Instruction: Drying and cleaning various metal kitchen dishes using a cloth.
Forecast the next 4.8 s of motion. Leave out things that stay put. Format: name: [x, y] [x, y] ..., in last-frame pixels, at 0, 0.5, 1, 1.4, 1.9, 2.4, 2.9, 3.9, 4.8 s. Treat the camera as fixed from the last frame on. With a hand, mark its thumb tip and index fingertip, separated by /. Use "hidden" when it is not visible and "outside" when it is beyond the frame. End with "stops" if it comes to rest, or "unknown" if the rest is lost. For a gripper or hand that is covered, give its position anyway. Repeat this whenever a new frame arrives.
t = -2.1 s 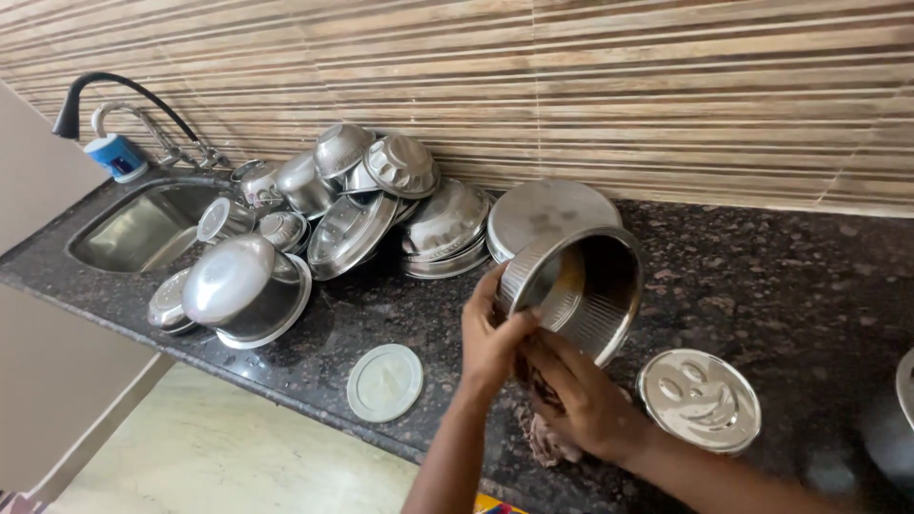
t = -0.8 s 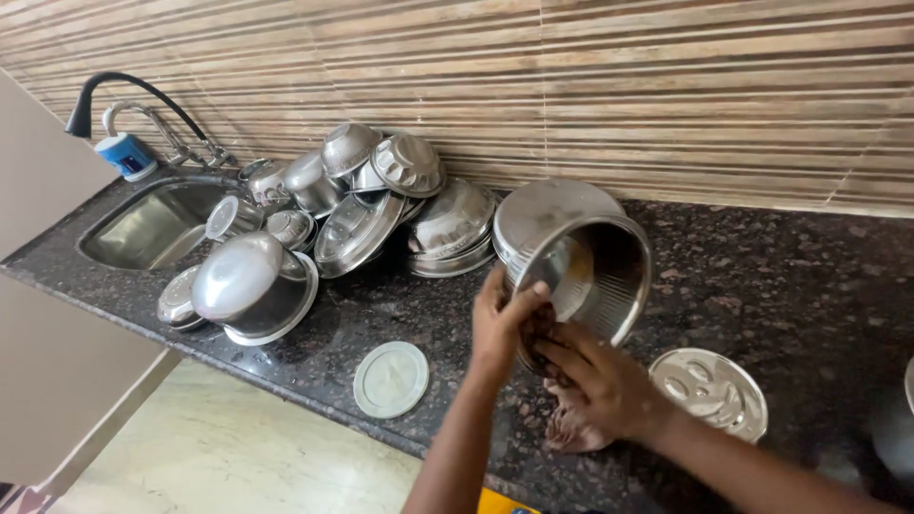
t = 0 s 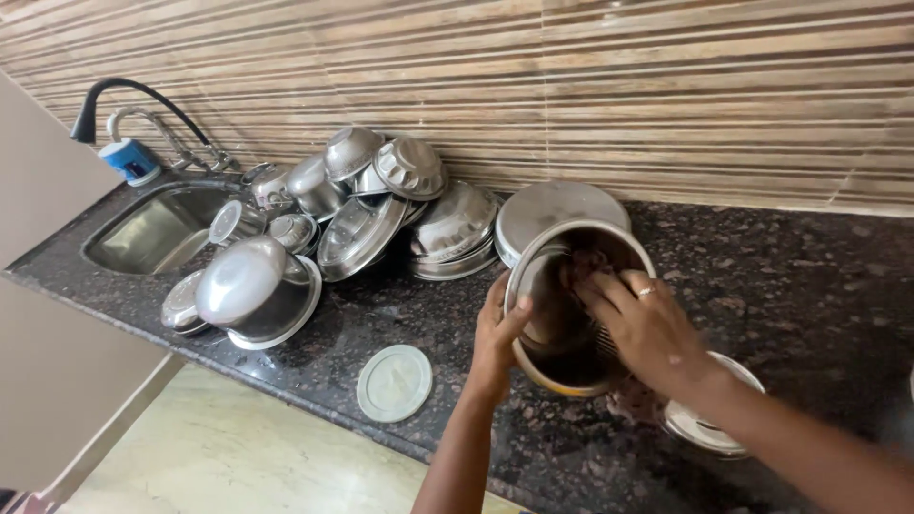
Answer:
ribbed steel bowl: [578, 307] [588, 308] [595, 310] [601, 332] [587, 324] [562, 339] [542, 337] [557, 328] [539, 295]
pink patterned cloth: [628, 388] [676, 367] [640, 381] [667, 377] [643, 425] [643, 411] [658, 345] [571, 327] [599, 324]
left hand: [525, 299]/[518, 267] [529, 305]/[529, 271] [524, 304]/[533, 271] [526, 311]/[539, 285] [547, 317]/[522, 291] [457, 291]/[467, 293] [488, 317]/[506, 333] [518, 314]/[542, 338] [608, 406]/[566, 305]
right hand: [609, 317]/[584, 285] [600, 338]/[595, 309] [586, 317]/[556, 295] [572, 338]/[556, 320] [580, 398]/[548, 358] [613, 357]/[608, 340] [659, 297]/[686, 262] [551, 265]/[544, 250] [571, 227]/[561, 224]

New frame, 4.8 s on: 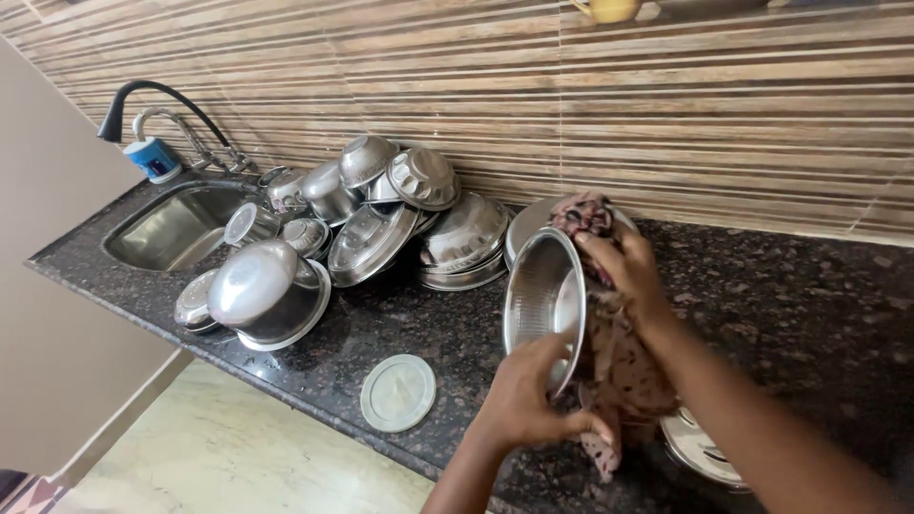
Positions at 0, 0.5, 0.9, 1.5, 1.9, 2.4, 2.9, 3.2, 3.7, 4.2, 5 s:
ribbed steel bowl: [550, 311] [540, 337] [554, 333] [561, 318] [543, 357] [543, 328] [564, 314] [562, 327] [554, 318] [539, 321] [517, 318]
pink patterned cloth: [611, 343] [564, 338] [597, 363] [615, 343] [557, 351] [602, 347] [550, 346] [615, 358] [567, 338] [586, 350] [592, 351]
left hand: [616, 430]/[577, 323] [487, 302]/[536, 312] [504, 327]/[534, 336] [530, 353]/[538, 363] [492, 285]/[548, 303] [473, 316]/[498, 353] [469, 322]/[533, 319] [516, 360]/[509, 386] [493, 291]/[549, 297] [477, 329]/[484, 363] [424, 340]/[437, 340]
right hand: [586, 243]/[576, 239] [541, 323]/[543, 281] [581, 296]/[576, 284] [617, 242]/[606, 243] [549, 348]/[544, 309] [607, 281]/[592, 276] [534, 416]/[519, 385] [618, 267]/[616, 251] [544, 376]/[539, 342] [598, 261]/[584, 255] [598, 283]/[587, 259]

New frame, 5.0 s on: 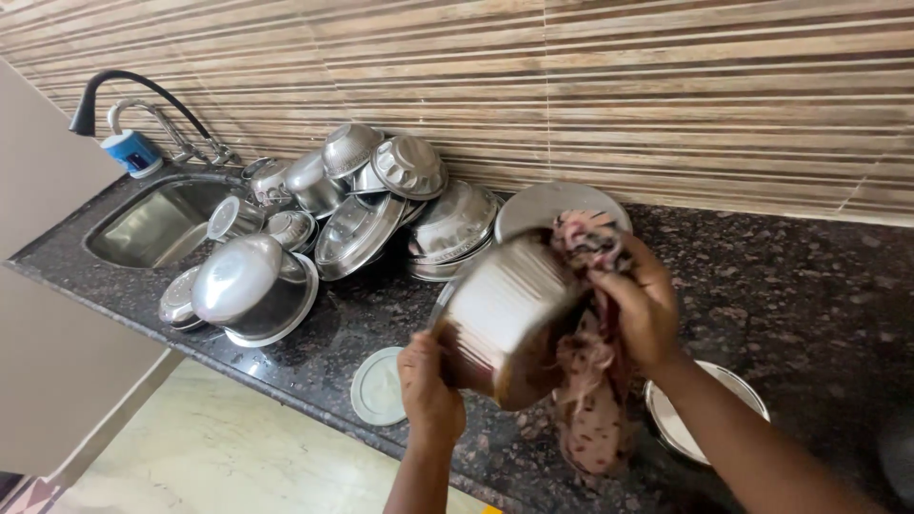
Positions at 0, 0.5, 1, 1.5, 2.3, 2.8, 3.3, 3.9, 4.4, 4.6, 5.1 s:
ribbed steel bowl: [511, 317] [498, 314] [527, 320] [547, 298] [506, 291] [512, 284] [506, 296] [563, 282] [593, 296] [591, 286] [572, 285]
pink patterned cloth: [590, 350] [522, 366] [612, 349] [540, 352] [560, 341] [543, 398] [640, 347] [555, 377] [544, 379] [578, 387] [576, 386]
left hand: [416, 342]/[429, 341] [427, 335]/[468, 318] [452, 335]/[477, 334] [486, 336]/[526, 327] [438, 342]/[483, 321] [511, 335]/[523, 319] [485, 354]/[497, 347] [503, 351]/[506, 351] [533, 317]/[511, 264] [549, 317]/[516, 256] [534, 346]/[515, 276]
right hand: [595, 279]/[583, 254] [509, 410]/[488, 380] [559, 366]/[544, 338] [525, 396]/[517, 359] [613, 255]/[595, 247] [564, 342]/[542, 345] [717, 282]/[655, 275] [571, 384]/[557, 347] [567, 400]/[558, 371] [595, 386]/[586, 359] [595, 394]/[580, 338]

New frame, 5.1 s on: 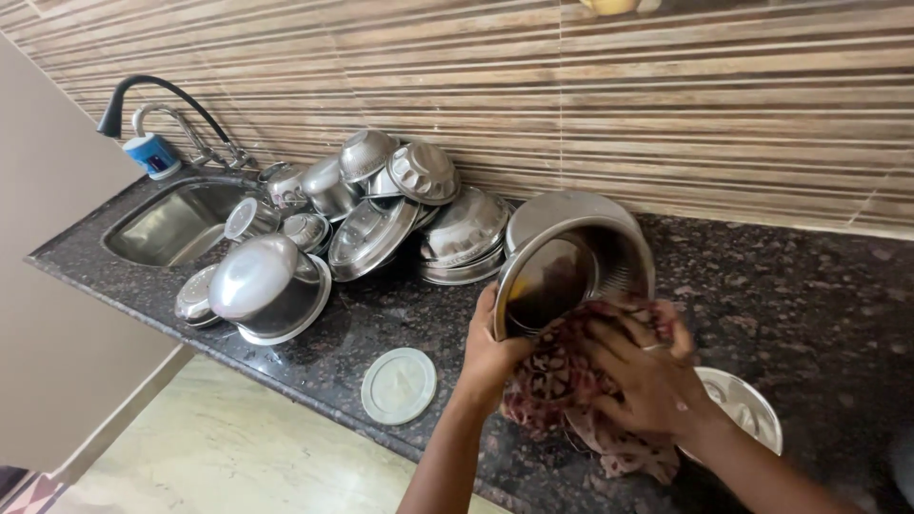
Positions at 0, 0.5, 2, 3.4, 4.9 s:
ribbed steel bowl: [576, 286] [588, 299] [558, 299] [612, 308] outside
pink patterned cloth: [578, 385] [567, 371] [590, 384] [577, 412] outside
left hand: [538, 344]/[519, 275] [522, 362]/[523, 291] [501, 318]/[491, 279] [555, 346]/[526, 285] [899, 388]/[848, 364]
right hand: [596, 394]/[582, 338] [560, 414]/[544, 355] [618, 362]/[581, 325] [587, 388]/[608, 341] outside

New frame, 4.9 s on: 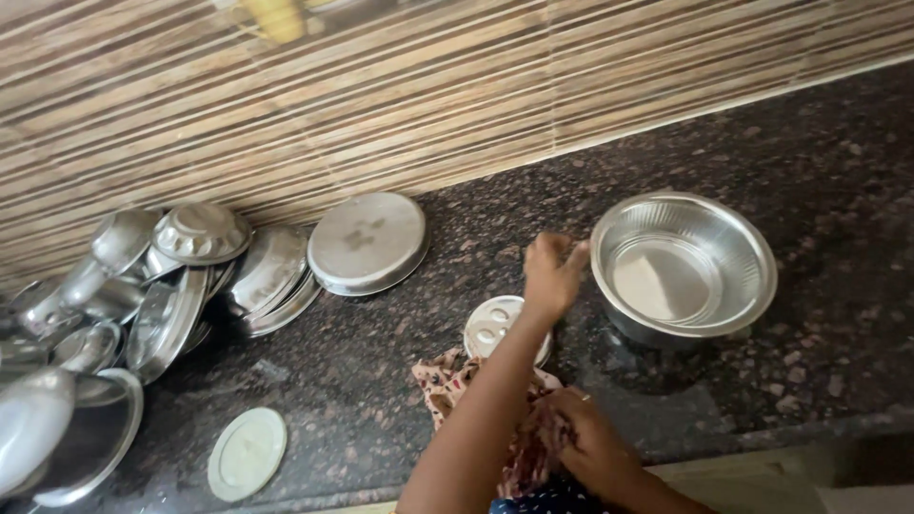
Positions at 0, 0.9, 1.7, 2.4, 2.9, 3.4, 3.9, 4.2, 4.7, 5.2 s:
pink patterned cloth: [500, 414] [520, 356] [455, 320] [440, 313] [456, 315] [449, 314] [453, 315] [438, 314] [442, 328] [438, 312]
steel tin with smiley-face lid: [503, 331] [471, 287] [394, 292] [405, 287] [389, 287] [402, 283] [389, 287] [411, 282] [398, 295] [386, 290]
left hand: [585, 245]/[561, 243] [430, 300]/[443, 292] [376, 305]/[387, 294] [371, 304]/[386, 289] [372, 299]/[384, 288] [366, 300]/[385, 289] [365, 301]/[377, 295] [376, 305]/[391, 292] [372, 300]/[389, 287] [361, 306]/[372, 301]
right hand: [562, 438]/[543, 405] [533, 302]/[528, 269] [405, 271]/[396, 240] [380, 325]/[348, 302] [400, 287]/[407, 251] [379, 317]/[352, 294] [429, 287]/[433, 261] [385, 324]/[353, 300] [419, 257]/[416, 238] [399, 284]/[401, 249]

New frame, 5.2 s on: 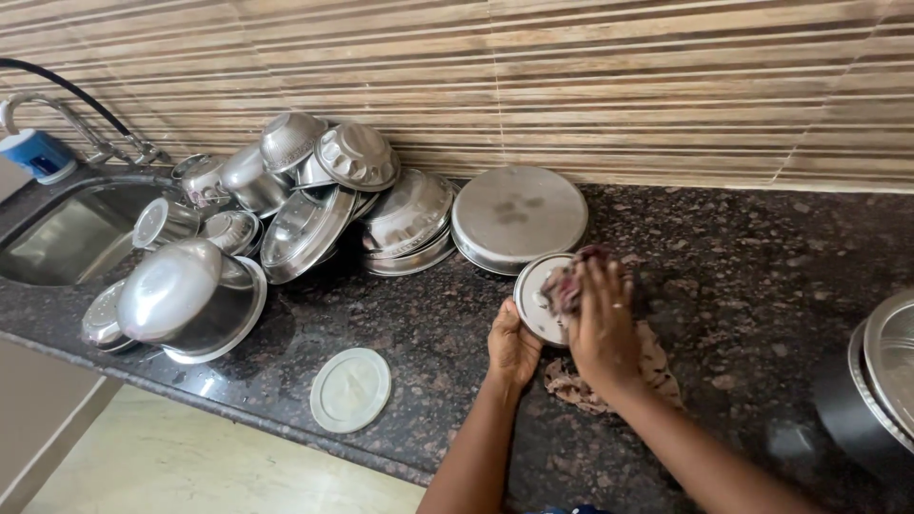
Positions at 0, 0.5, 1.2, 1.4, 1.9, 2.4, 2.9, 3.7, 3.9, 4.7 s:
pink patterned cloth: [614, 350] [622, 357] [607, 365] [606, 366] [614, 371] [614, 355] [627, 347] [615, 341] [615, 339] [626, 356]
steel tin with smiley-face lid: [554, 300] [575, 295] [594, 302] [571, 321] [579, 318] [584, 336] [587, 318] hidden hidden [590, 324]
left hand: [508, 300]/[522, 299] [517, 307]/[533, 298] [524, 312]/[545, 301] [534, 308]/[552, 301] [551, 311]/[570, 309] [555, 323]/[562, 302] [549, 312]/[556, 320] [558, 325]/[561, 300] [556, 325]/[562, 303] [557, 318]/[566, 323]
right hand: [574, 300]/[594, 263] [541, 337]/[523, 309] [565, 310]/[536, 292] [585, 287]/[590, 257] [598, 286]/[587, 279] [566, 331]/[559, 310] [615, 287]/[612, 265] [555, 325]/[541, 294] [557, 320]/[556, 279] [590, 285]/[598, 271]

